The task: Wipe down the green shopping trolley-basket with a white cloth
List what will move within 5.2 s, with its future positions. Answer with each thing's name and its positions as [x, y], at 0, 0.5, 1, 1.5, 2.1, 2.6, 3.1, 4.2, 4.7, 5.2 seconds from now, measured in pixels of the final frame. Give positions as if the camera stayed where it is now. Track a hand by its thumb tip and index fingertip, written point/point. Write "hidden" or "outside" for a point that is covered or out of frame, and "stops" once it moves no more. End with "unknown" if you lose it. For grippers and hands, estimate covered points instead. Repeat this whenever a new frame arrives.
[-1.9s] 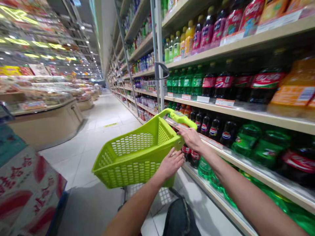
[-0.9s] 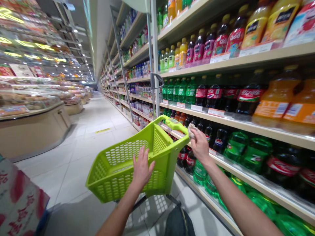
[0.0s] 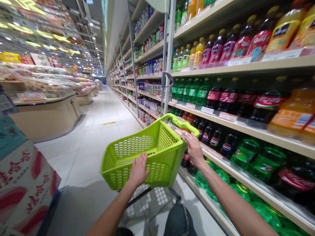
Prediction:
white cloth: [185, 134] [186, 133] [168, 146] [165, 143] [170, 138] [156, 147] [150, 162] [145, 185] [158, 169] [166, 165]
left hand: [148, 169]/[149, 155] [145, 173]/[145, 156] [144, 173]/[145, 156] [133, 173]/[134, 157] [133, 174]/[131, 159] [131, 187]/[131, 170] [134, 183]/[136, 169] [132, 180]/[138, 166] [135, 182]/[142, 169] [141, 187]/[147, 169]
right hand: [188, 146]/[182, 139] [187, 141]/[181, 135] [171, 150]/[166, 142] [169, 146]/[163, 141] [173, 141]/[168, 137] [161, 152]/[154, 147] [156, 170]/[148, 163] [153, 192]/[143, 186] [163, 183]/[156, 175] [171, 176]/[167, 167]

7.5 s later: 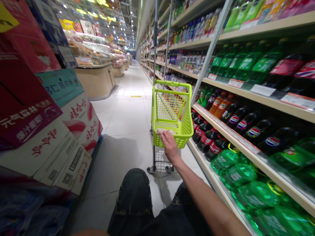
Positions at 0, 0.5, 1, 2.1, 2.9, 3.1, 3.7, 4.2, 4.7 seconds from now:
white cloth: [160, 132] [167, 136] [167, 131] [176, 131] [176, 132] [184, 131] [182, 133] [176, 132] [170, 132]
right hand: [167, 145]/[160, 138] [169, 146]/[163, 141] [174, 138]/[169, 131] [183, 142]/[178, 133] [182, 142]/[177, 133] [187, 140]/[182, 132] [185, 142]/[179, 134] [178, 138]/[176, 131] [181, 135]/[182, 127]

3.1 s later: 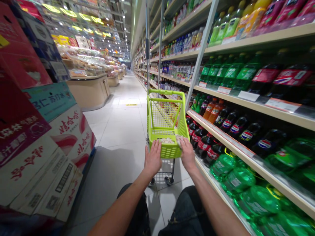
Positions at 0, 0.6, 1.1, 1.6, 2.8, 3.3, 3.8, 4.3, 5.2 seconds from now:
green shopping trolley-basket: [167, 125] [167, 125] [167, 125] [167, 125] [168, 129] [158, 131] [161, 132] [156, 131] [160, 131]
white cloth: [179, 139] [177, 141] [171, 141] [165, 141] [174, 150] [164, 136] [160, 138] [148, 130] [136, 123]
left hand: [159, 157]/[160, 143] [160, 158]/[161, 143] [162, 154]/[164, 142] [172, 146]/[173, 145] [173, 153]/[176, 149] [163, 138]/[166, 139] [158, 138]/[159, 137] [149, 131]/[151, 130] [138, 124]/[140, 123]
right hand: [182, 148]/[177, 140] [180, 150]/[174, 142] [173, 147]/[171, 139] [176, 143]/[177, 135] [187, 147]/[185, 144] unknown

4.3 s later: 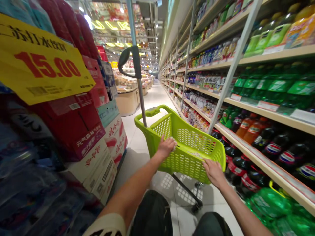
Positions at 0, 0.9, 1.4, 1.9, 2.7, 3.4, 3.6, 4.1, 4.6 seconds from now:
green shopping trolley-basket: [181, 146] [184, 145] [191, 148] [188, 146] [188, 145] [185, 144] stops
white cloth: [174, 144] [164, 137] [168, 140] [175, 143] [180, 140] [159, 137] [186, 147] [196, 150] [218, 155]
left hand: [175, 146]/[176, 145] [166, 138]/[167, 137] [170, 140]/[170, 138] [177, 143]/[178, 140] [176, 144]/[179, 136] [152, 136]/[153, 127] [154, 138]/[155, 127] [168, 147]/[173, 139] [173, 150]/[177, 140]
right hand: [203, 162]/[201, 160] [210, 161]/[208, 162] [213, 163]/[212, 162] [216, 157]/[212, 158] [179, 151]/[180, 139] [164, 141]/[161, 133] [186, 149]/[182, 140] [196, 152]/[191, 142] [216, 157]/[212, 148]

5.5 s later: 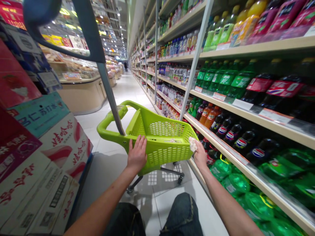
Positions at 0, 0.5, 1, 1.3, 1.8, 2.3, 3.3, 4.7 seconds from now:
white cloth: [192, 144] [177, 144] [176, 143] [177, 144] [172, 143] [188, 159] [188, 158] [164, 159]
left hand: [144, 151]/[147, 139] [144, 153]/[147, 140] [143, 153]/[146, 140] [143, 153]/[146, 140] [143, 153]/[146, 140] [145, 153]/[148, 140] [144, 171]/[150, 157] [140, 171]/[144, 157]
right hand: [193, 150]/[189, 141] [182, 141]/[179, 144] [177, 140]/[175, 138] [181, 147]/[177, 141] [180, 149]/[175, 142] [193, 163]/[190, 155] [192, 164]/[188, 155] [168, 163]/[163, 159]

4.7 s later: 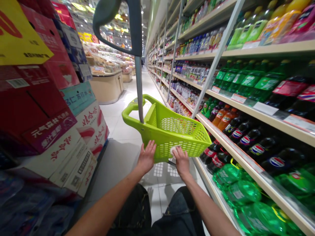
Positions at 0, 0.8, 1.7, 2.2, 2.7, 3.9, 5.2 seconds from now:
green shopping trolley-basket: [166, 132] [167, 132] [167, 132] [168, 132] [169, 131] [172, 132] [165, 125]
white cloth: [174, 151] [166, 149] [147, 141] [142, 141] [158, 126] [153, 125] [166, 124]
left hand: [151, 156]/[156, 145] [149, 156]/[153, 144] [136, 155]/[140, 142] [130, 151]/[133, 136] [136, 131]/[139, 119] [144, 135]/[147, 122] [148, 130]/[147, 122]
right hand: [177, 155]/[172, 150] [169, 153]/[164, 149] [149, 145]/[145, 142] [144, 145]/[139, 142] [162, 130]/[157, 125] [158, 132]/[154, 125] [165, 135]/[162, 126]

